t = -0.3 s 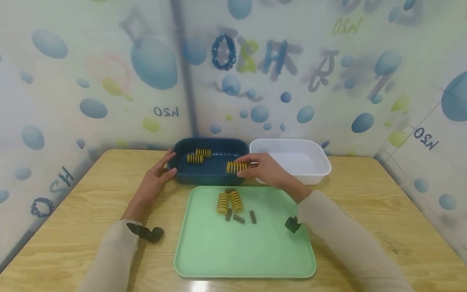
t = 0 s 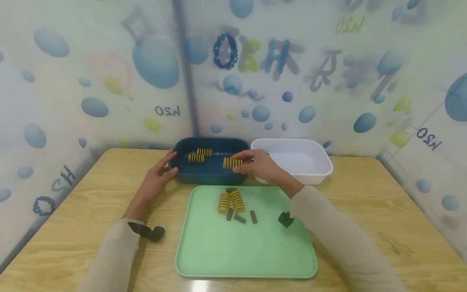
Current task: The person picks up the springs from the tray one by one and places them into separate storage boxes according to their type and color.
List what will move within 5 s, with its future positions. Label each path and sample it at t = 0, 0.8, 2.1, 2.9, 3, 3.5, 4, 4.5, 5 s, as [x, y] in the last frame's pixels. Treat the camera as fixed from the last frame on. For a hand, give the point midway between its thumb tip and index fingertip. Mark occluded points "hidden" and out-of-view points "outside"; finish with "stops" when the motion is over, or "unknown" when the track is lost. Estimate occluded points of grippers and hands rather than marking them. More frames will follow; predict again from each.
large yellow spring: [233, 163] [221, 157] stops
right hand: [228, 164] [217, 157] [215, 158] [215, 160] [215, 160] [215, 159] [215, 154] [215, 150] [242, 188]

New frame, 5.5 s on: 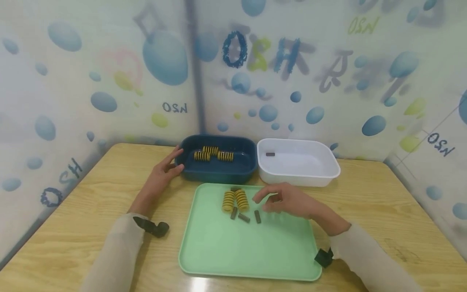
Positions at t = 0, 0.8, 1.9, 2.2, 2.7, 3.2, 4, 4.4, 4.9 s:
small brown spring: [258, 217] [258, 217] [260, 217] [259, 217] [259, 217] [264, 202] [277, 177] [283, 167] [286, 160]
right hand: [255, 206] [252, 214] [256, 219] [256, 218] [255, 218] [260, 205] [273, 179] [279, 170] [281, 163]

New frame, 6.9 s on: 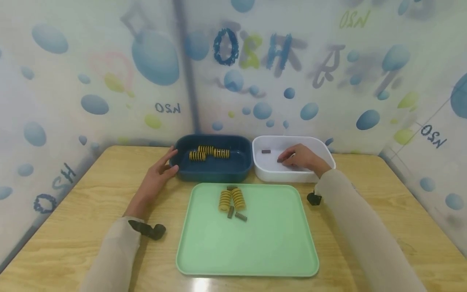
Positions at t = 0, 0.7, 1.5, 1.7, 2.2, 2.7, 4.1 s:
right hand: [278, 162] [279, 159] [277, 152] [272, 159] [254, 178] [242, 190] [233, 194]

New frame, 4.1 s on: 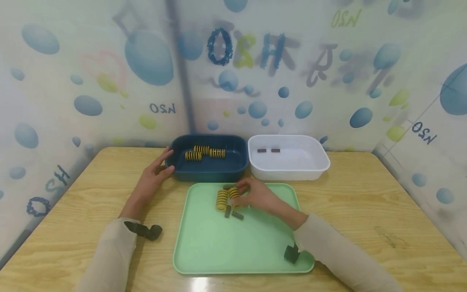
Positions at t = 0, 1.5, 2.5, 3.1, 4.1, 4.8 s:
large yellow spring: [235, 197] [242, 193] [242, 193] [238, 183] [219, 162] [214, 161]
right hand: [229, 194] [237, 196] [237, 195] [234, 186] [214, 164] [209, 162]

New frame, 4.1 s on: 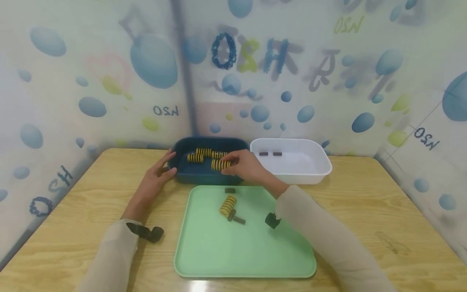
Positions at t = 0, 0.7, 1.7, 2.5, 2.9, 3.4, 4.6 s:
right hand: [217, 167] [211, 164] [210, 165] [211, 164] [211, 158] [215, 151] [228, 199]

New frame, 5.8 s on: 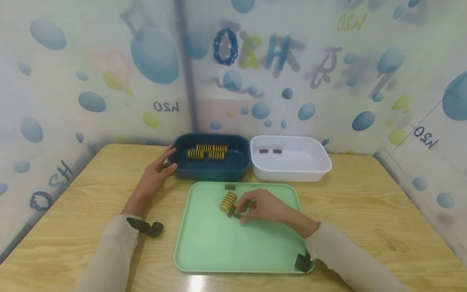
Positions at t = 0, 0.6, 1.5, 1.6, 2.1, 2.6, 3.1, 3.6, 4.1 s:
small brown spring: [239, 216] [239, 215] [239, 215] [239, 215] [239, 214] [246, 199] [252, 191] [259, 176] [263, 163]
right hand: [235, 217] [235, 218] [235, 217] [235, 217] [236, 216] [243, 202] [249, 193] [255, 180] [260, 166]

